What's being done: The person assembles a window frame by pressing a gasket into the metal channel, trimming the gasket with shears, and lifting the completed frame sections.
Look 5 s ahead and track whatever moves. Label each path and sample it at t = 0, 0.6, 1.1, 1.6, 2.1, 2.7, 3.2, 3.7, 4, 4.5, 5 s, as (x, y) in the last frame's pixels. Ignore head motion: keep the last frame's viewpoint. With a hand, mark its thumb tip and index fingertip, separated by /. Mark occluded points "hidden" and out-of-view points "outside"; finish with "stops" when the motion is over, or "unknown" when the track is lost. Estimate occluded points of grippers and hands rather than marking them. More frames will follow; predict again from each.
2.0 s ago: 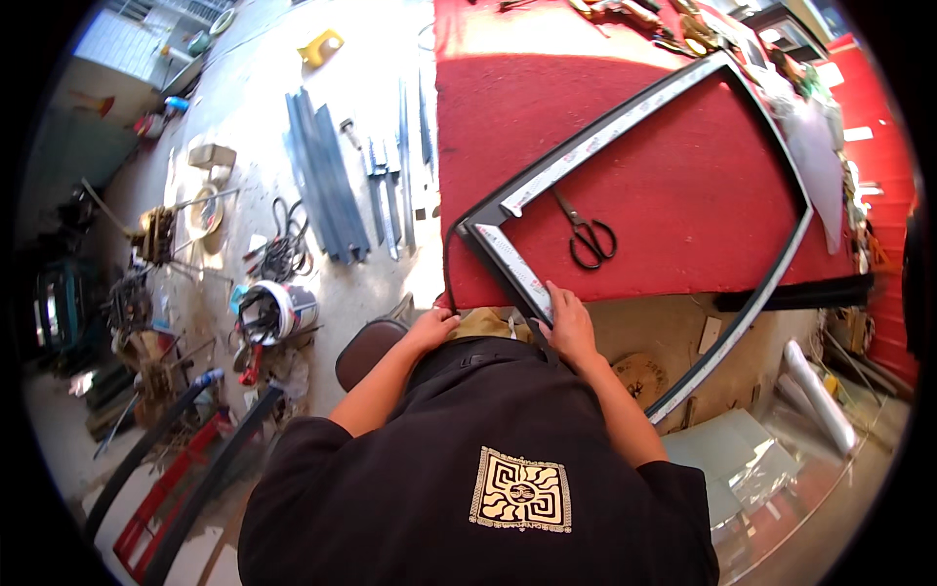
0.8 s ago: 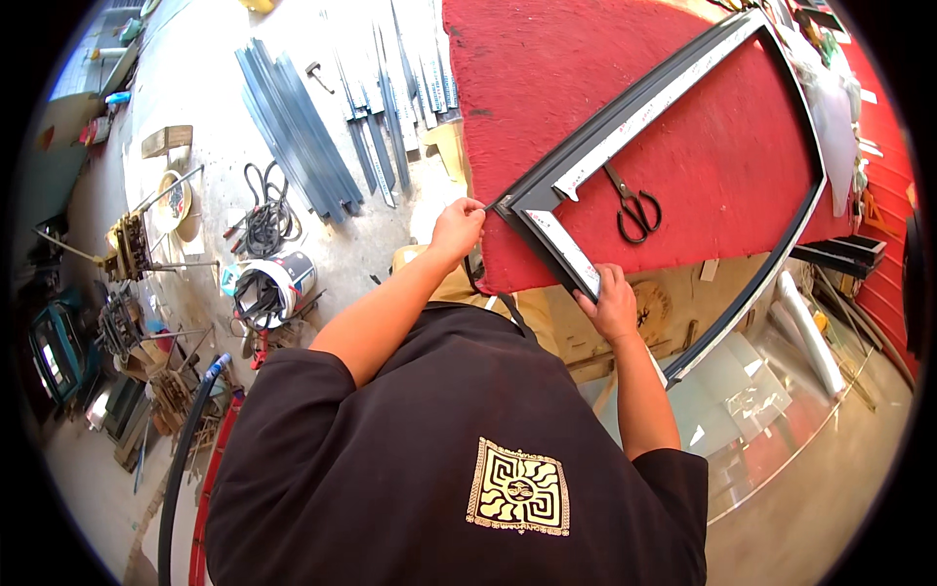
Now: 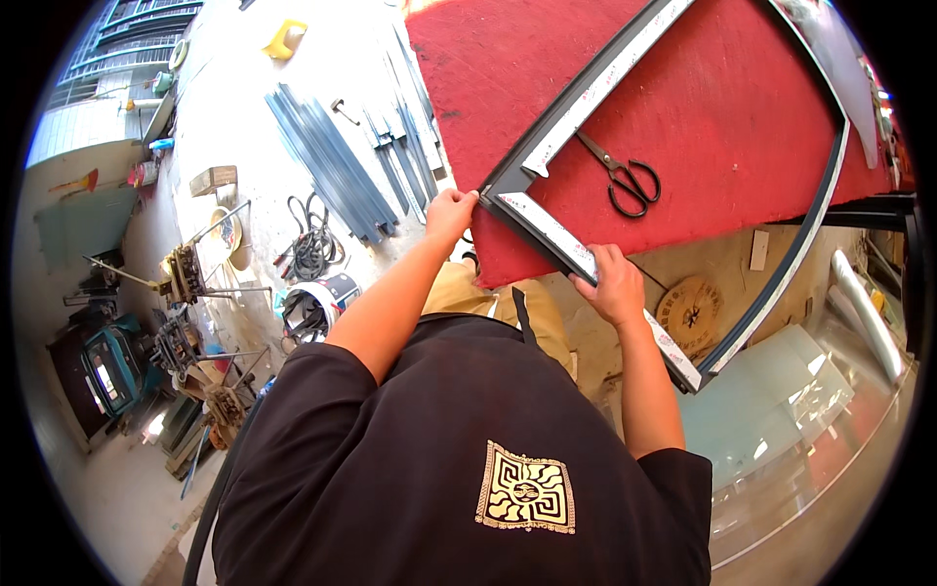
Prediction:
black-handled shears: (618, 173) (618, 173) (618, 173) (618, 173) (618, 173) (617, 169) (627, 187) (536, 280) (513, 261) (504, 261) (500, 261)
black rubber gasket strip: (474, 199) (474, 207) (455, 204) (449, 201) (451, 206) (473, 204) (478, 198) (480, 198) (474, 198) stops
right hand: (578, 275)/(592, 248) (575, 358)/(597, 347) (509, 403)/(515, 404) (499, 433)/(496, 440) (555, 387)/(560, 391) (623, 192)/(638, 174) (636, 208)/(651, 197) (535, 287)/(537, 301) (507, 265)/(509, 291) (495, 262)/(506, 285) (492, 262)/(499, 281)

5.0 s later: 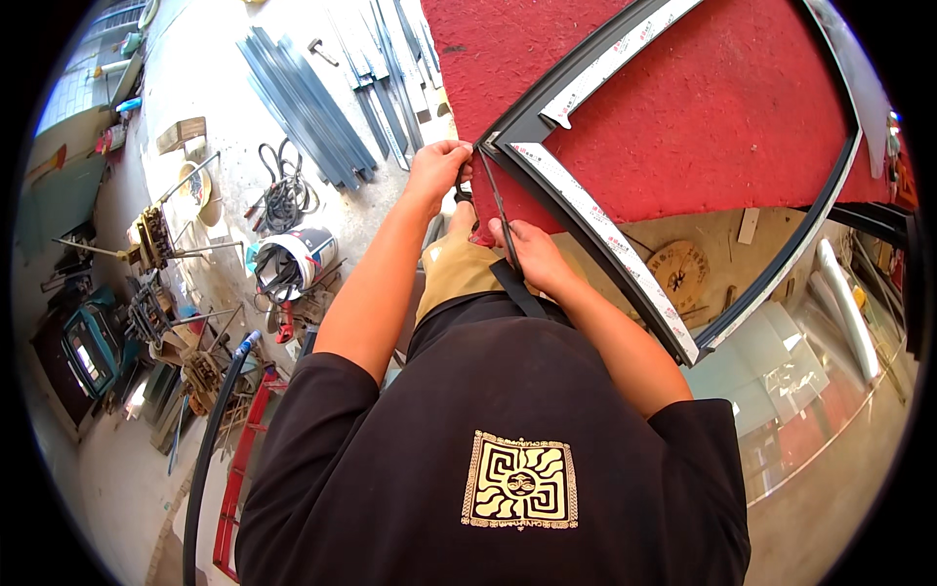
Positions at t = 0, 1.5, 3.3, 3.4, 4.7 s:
black-handled shears: (502, 217) (495, 215) (491, 216) (491, 215) (529, 206)
right hand: (493, 218)/(497, 238) (485, 219)/(500, 240) (482, 220)/(492, 241) (482, 220)/(494, 242) (529, 207)/(532, 249)

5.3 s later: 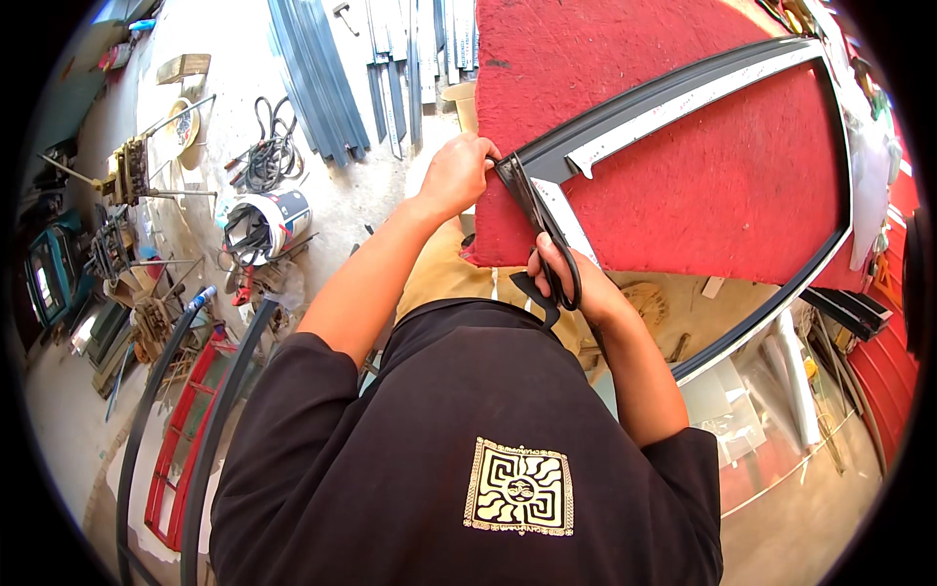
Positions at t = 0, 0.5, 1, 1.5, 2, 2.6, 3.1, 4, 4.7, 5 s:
black-handled shears: (542, 227) (550, 218) (543, 218) (539, 217) (540, 212) (539, 210) (540, 209) (549, 198) (546, 203) (541, 205)
black rubber gasket strip: (495, 160) (504, 141) (498, 144) (492, 147) (491, 147) (490, 145) (490, 144) (505, 137) (498, 142) (493, 141)
left hand: (490, 159)/(493, 155) (496, 135)/(501, 129) (486, 142)/(498, 132) (485, 149)/(501, 134) (485, 149)/(501, 137) (487, 149)/(503, 137) (489, 147)/(504, 137) (499, 132)/(506, 124) (491, 141)/(503, 130) (489, 144)/(500, 130)
right hand: (540, 231)/(535, 273) (557, 217)/(540, 259) (544, 216)/(533, 258) (536, 212)/(536, 261) (535, 208)/(537, 251) (538, 206)/(537, 250) (540, 204)/(538, 245) (575, 180)/(552, 229) (564, 182)/(542, 233) (554, 189)/(541, 237)

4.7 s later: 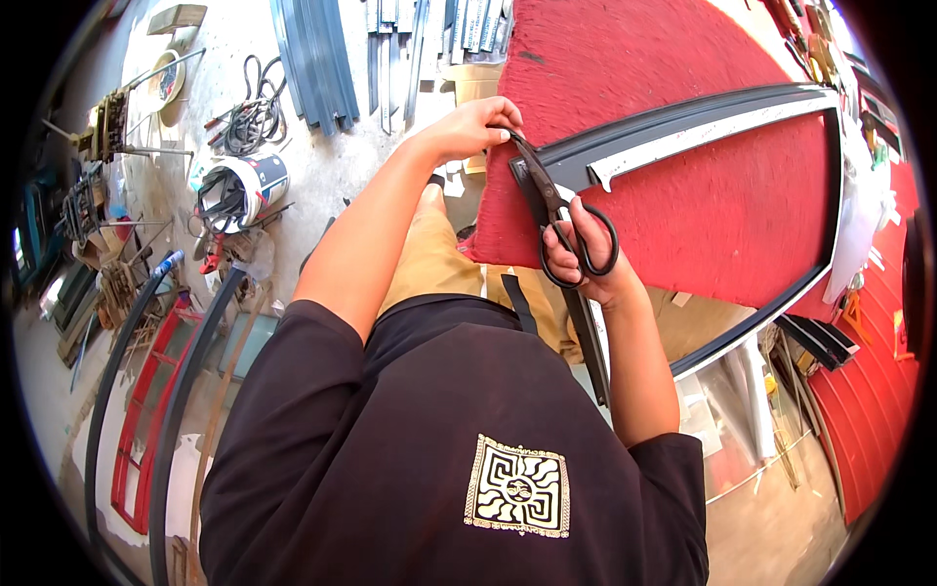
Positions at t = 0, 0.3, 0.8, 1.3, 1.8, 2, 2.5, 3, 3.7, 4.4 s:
black-handled shears: (559, 208) (554, 210) (552, 213) (550, 211) (553, 213) (550, 214) (547, 213) (544, 214) (580, 213) (644, 231)
black rubber gasket strip: (512, 135) (508, 133) (509, 136) (508, 135) (507, 134) (509, 137) (510, 135) (510, 136) (514, 142) (502, 158)
left hand: (505, 133)/(519, 123) (503, 135)/(517, 123) (502, 137)/(516, 127) (502, 137)/(515, 128) (504, 135)/(516, 125) (504, 137)/(518, 126) (504, 135)/(518, 127) (504, 136)/(517, 127) (501, 138)/(515, 122) (500, 166)/(492, 161)
right hand: (581, 190)/(551, 238) (571, 196)/(550, 242) (557, 204)/(545, 247) (548, 209)/(549, 255) (555, 208)/(547, 250) (555, 208)/(545, 251) (556, 203)/(540, 247) (551, 208)/(541, 254) (594, 214)/(562, 246) (632, 231)/(635, 241)

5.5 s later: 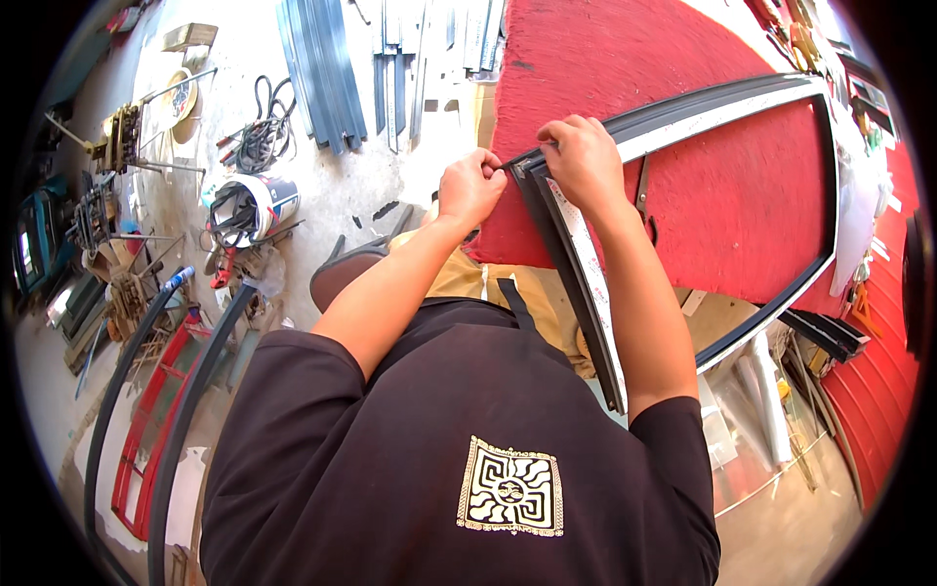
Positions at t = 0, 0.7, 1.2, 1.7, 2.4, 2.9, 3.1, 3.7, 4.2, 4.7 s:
left hand: (498, 168)/(493, 165) (500, 171)/(496, 168) (512, 172)/(502, 173) (515, 170)/(504, 176) (515, 172)/(513, 180) stops
right hand: (550, 140)/(548, 130) (534, 155)/(536, 150) (528, 159)/(535, 151) (525, 158)/(535, 152) (522, 159)/(530, 155) (525, 155)/(528, 151) (531, 154)/(530, 148) (545, 152)/(549, 145) (545, 150)/(548, 146) (535, 127)/(543, 124)

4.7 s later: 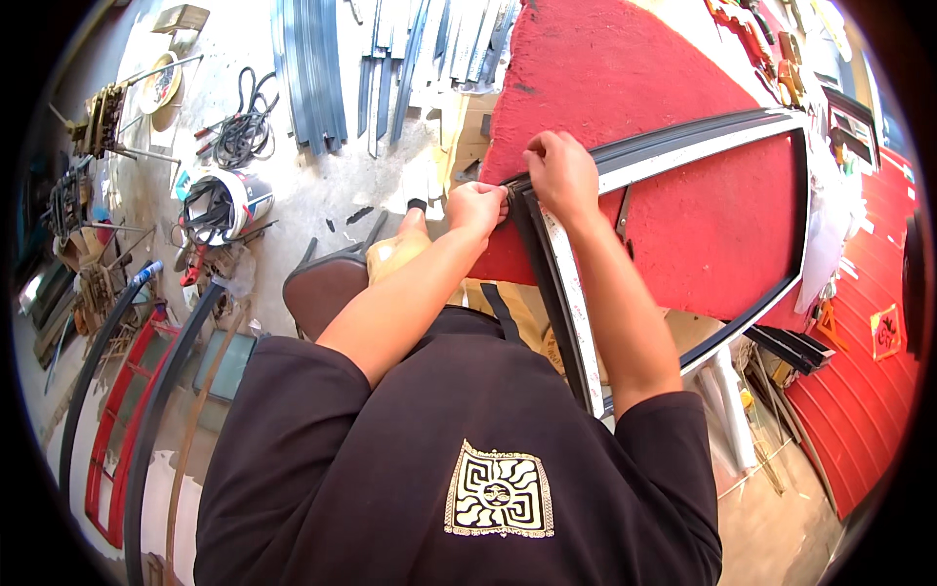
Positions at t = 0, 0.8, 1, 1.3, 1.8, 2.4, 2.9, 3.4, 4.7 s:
black rubber gasket strip: (509, 183) (478, 211) (464, 240) (498, 257) (522, 238) (516, 224) (514, 222) (513, 222) (523, 233)
black metal window frame with white tape: (676, 151) (676, 151) (676, 151) (676, 151) (682, 170) (694, 168) (697, 169) (694, 164) (685, 154)
left hand: (505, 184)/(504, 190) (490, 177)/(487, 181) (493, 179)/(489, 182) (489, 178)/(485, 181) (494, 175)/(489, 177) (491, 173)/(487, 176) (486, 171)/(486, 169) (489, 171)/(490, 175) (509, 170)/(504, 166)
right hand: (530, 149)/(538, 146) (419, 266)/(414, 256) (424, 293)/(426, 287) (494, 315)/(501, 317) (548, 276)/(554, 276) (542, 265)/(549, 261) (544, 265)/(547, 263) (545, 264)/(549, 264) (554, 268)/(558, 269)

